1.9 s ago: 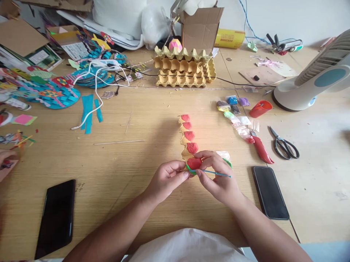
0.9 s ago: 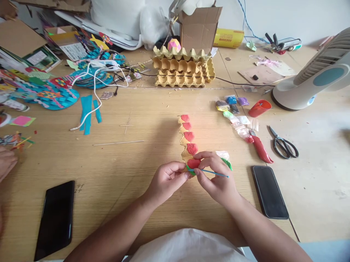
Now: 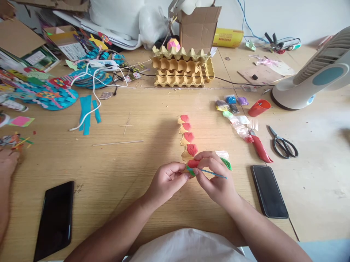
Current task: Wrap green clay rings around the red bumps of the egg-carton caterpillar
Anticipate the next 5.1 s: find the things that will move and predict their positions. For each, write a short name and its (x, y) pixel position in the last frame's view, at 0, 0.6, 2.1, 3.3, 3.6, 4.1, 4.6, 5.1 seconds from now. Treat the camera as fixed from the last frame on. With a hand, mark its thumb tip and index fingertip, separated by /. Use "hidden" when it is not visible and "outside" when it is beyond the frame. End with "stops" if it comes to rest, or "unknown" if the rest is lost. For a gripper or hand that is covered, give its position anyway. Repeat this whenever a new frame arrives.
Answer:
thin blue sculpting tool: (208, 172) (208, 170) (209, 169) (210, 168) (225, 160) (212, 169) (210, 168) (209, 169)
left hand: (192, 173)/(192, 176) (192, 173)/(193, 176) (192, 175)/(194, 177) (192, 175)/(194, 174) (181, 164)/(183, 162) (182, 166)/(184, 165) (181, 163)/(182, 167) (182, 164)/(183, 168)
right hand: (195, 169)/(195, 171) (195, 167)/(197, 171) (197, 165)/(200, 170) (199, 163)/(202, 169) (216, 152)/(209, 151) (197, 162)/(193, 167) (196, 163)/(193, 168) (193, 163)/(193, 168)

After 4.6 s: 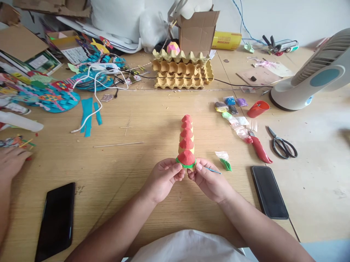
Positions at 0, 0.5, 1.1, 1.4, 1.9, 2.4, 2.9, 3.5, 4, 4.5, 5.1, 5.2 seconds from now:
left hand: (181, 164)/(182, 167) (182, 165)/(183, 169) (186, 169)/(187, 172) (183, 164)/(186, 170) (183, 164)/(185, 171) (183, 164)/(185, 172) (183, 163)/(185, 173) (185, 164)/(186, 177) (183, 164)/(186, 171) (186, 169)/(185, 174) (181, 163)/(184, 172) (179, 161)/(185, 170)
right hand: (195, 164)/(193, 169) (193, 164)/(193, 169) (189, 170)/(190, 169) (190, 170)/(192, 167) (191, 168)/(193, 168) (194, 166)/(193, 167) (197, 162)/(194, 169) (198, 159)/(195, 169) (193, 167)/(191, 167) stops

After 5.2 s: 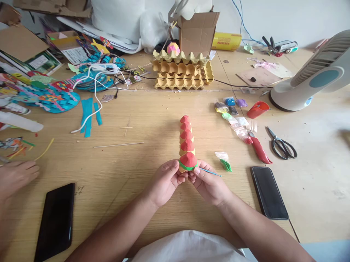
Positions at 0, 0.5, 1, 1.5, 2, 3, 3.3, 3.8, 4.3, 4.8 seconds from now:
thin blue sculpting tool: (208, 172) (207, 172) (206, 172) (209, 172) (225, 166) (210, 164) stops
left hand: (179, 161)/(185, 171) (178, 159)/(182, 169) (178, 157)/(182, 168) (184, 169)/(187, 172) (181, 167)/(183, 165) (183, 169)/(185, 168) stops
right hand: (195, 168)/(193, 170) (193, 170)/(192, 171) (193, 170)/(192, 171) (194, 170)/(193, 170) (210, 157)/(211, 158) (201, 165)/(203, 168) (199, 164)/(201, 166) (202, 163)/(204, 168) (200, 162)/(202, 167) (204, 161)/(205, 167)

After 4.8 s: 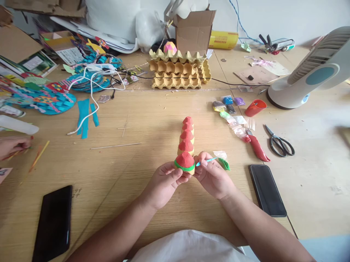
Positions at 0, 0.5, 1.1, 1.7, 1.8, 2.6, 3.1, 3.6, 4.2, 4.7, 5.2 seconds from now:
thin blue sculpting tool: (207, 161) (208, 168) (208, 169) (210, 174) (211, 174) (212, 177) (219, 166) (210, 174) (211, 175) (214, 174) (215, 174)
left hand: (182, 169)/(184, 167) (184, 171)/(187, 168) (185, 171)/(188, 169) (184, 170)/(188, 171) (184, 170)/(188, 170) (184, 169)/(188, 170) (181, 167)/(186, 166) (182, 168)/(190, 172) (184, 170)/(188, 173) (180, 163)/(187, 171) (178, 160)/(186, 169)
right hand: (201, 160)/(203, 166) (194, 167)/(200, 172) (194, 167)/(200, 173) (194, 170)/(200, 177) (194, 171)/(199, 177) (196, 171)/(201, 178) (209, 160)/(206, 162) (193, 168)/(191, 172) (193, 167)/(191, 172) (196, 163)/(192, 169) (196, 160)/(191, 167)

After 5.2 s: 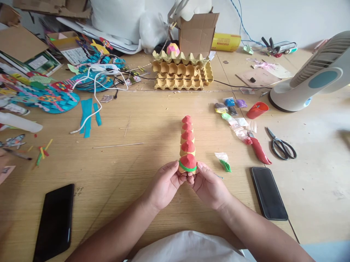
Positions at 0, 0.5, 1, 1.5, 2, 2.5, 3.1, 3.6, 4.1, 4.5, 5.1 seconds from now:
thin blue sculpting tool: (217, 175) (215, 175) (213, 174) (210, 175) (214, 173) (212, 173) (214, 170) (238, 158) (223, 167) (216, 175) (213, 179)
small plastic bag of green clay: (224, 162) (224, 162) (224, 162) (224, 162) (224, 162) (224, 162) (224, 162) (224, 162) (217, 159) (197, 167) (194, 173)
left hand: (180, 161)/(187, 170) (180, 161)/(185, 170) (179, 159)/(188, 168) (184, 168)/(188, 170) (187, 171)/(185, 168) (185, 170)/(181, 153) (185, 170)/(184, 154) (184, 172)/(189, 160) (181, 171)/(183, 163) (184, 170)/(186, 165) (185, 170)/(187, 165)
right hand: (198, 162)/(192, 169) (196, 161)/(191, 168) (196, 164)/(193, 170) (193, 169)/(192, 171) (199, 161)/(194, 169) (198, 161)/(192, 170) (197, 161)/(195, 169) (225, 147)/(227, 154) (216, 161)/(220, 161) (199, 169)/(199, 166) (193, 178)/(192, 171)

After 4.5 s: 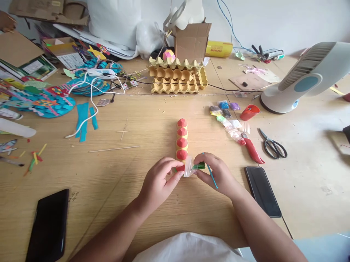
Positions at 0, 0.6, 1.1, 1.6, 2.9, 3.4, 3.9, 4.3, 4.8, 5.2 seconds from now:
thin blue sculpting tool: (212, 175) (208, 179) (211, 179) (215, 181) (205, 185) (209, 187) (211, 181) (211, 182) (213, 174) (214, 171)
small plastic bag of green clay: (193, 167) (189, 173) (189, 173) (188, 177) (188, 179) (191, 181) (191, 181) (190, 185) (189, 174) (190, 166)
small lump of green clay: hidden hidden hidden hidden hidden hidden hidden hidden (175, 178) (169, 158)
left hand: (181, 171)/(183, 166) (181, 171)/(183, 166) (177, 171)/(179, 174) (185, 177)/(184, 181) (187, 179)/(186, 176) (190, 184)/(189, 181) (188, 185)/(188, 184) (187, 185)/(185, 191) (181, 176)/(181, 178) (179, 177)/(169, 155)
right hand: (195, 170)/(195, 167) (190, 179)/(188, 172) (191, 178)/(190, 174) (190, 181)/(192, 177) (191, 178)/(185, 178) (189, 183)/(193, 182) (191, 185)/(195, 182) (191, 187)/(194, 183) (196, 171)/(198, 171) (197, 165)/(199, 163)

